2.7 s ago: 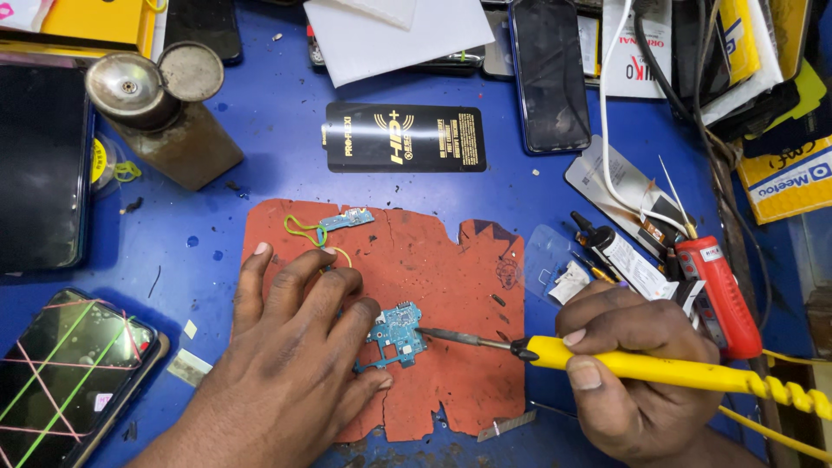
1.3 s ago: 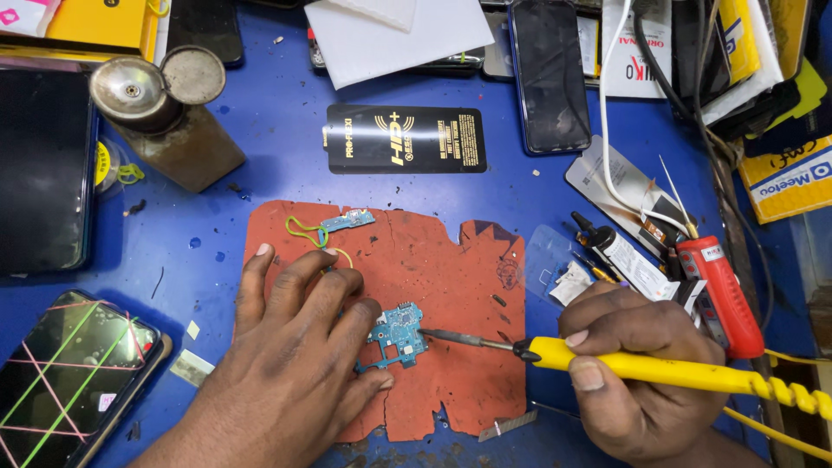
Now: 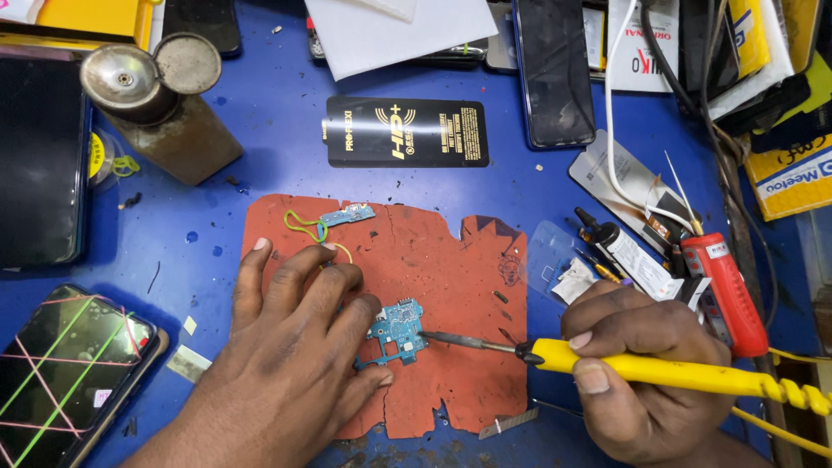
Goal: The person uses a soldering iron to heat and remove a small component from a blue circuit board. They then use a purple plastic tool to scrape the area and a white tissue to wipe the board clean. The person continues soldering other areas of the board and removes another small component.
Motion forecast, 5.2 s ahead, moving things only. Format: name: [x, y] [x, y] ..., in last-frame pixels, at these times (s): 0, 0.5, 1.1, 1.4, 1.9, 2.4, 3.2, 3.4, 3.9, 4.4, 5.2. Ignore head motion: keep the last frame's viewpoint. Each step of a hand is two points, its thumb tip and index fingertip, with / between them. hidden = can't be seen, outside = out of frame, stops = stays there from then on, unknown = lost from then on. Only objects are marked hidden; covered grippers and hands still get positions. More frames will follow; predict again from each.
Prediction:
yellow soldering iron: [629, 368] [630, 367] [681, 385] [681, 382] [685, 381] [662, 376] [611, 386] stops
blue circuit board: [395, 330] [396, 331] [389, 348] [377, 322] [403, 304] [403, 327] [431, 339] stops
left hand: [381, 380]/[365, 308] [381, 378]/[364, 310] [349, 360]/[389, 310] [379, 352]/[348, 269] [371, 371]/[397, 310] [380, 376]/[370, 289] [403, 388]/[406, 313] stops
right hand: [586, 356]/[597, 335] [587, 358]/[599, 334] [667, 377]/[677, 350] [666, 374]/[666, 346] [673, 368]/[689, 342] [644, 365]/[653, 339] [579, 380]/[585, 351] [585, 375]/[599, 349] [585, 374]/[597, 343] stops

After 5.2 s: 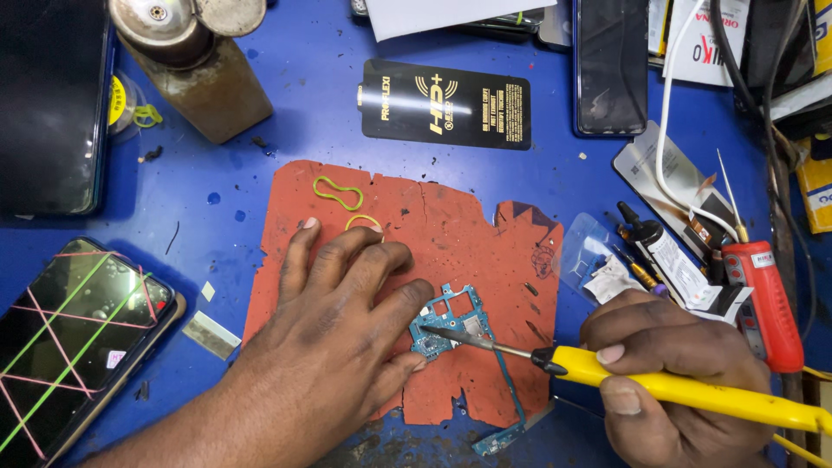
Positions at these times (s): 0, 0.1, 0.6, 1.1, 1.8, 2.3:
right hand: [610, 372]/[630, 342] [607, 371]/[620, 343] [607, 370]/[624, 342] [605, 372]/[619, 342] stops

